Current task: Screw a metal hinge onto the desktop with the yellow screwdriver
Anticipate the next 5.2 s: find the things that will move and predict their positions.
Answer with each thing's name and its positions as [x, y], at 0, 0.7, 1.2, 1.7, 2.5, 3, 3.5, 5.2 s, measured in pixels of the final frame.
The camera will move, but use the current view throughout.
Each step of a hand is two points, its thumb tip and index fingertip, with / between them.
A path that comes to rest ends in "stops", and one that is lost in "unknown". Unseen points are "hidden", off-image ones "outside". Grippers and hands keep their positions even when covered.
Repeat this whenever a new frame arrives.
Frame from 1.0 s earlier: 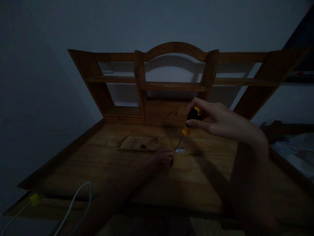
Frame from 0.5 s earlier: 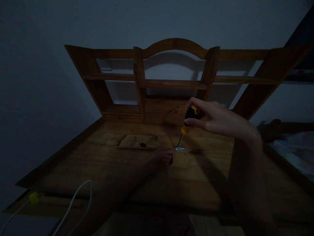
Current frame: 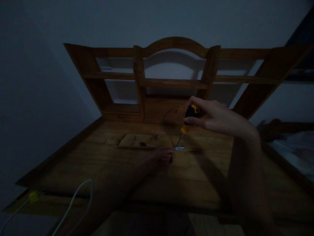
yellow and black screwdriver: [186, 126] [186, 126] [184, 127] [178, 125] [180, 125] [182, 123] stops
right hand: [186, 121]/[186, 114] [186, 120]/[186, 114] [188, 123]/[183, 116] [173, 119]/[172, 108] [179, 111]/[173, 99] [184, 111]/[178, 99] [188, 110]/[179, 103] [182, 111]/[177, 101]

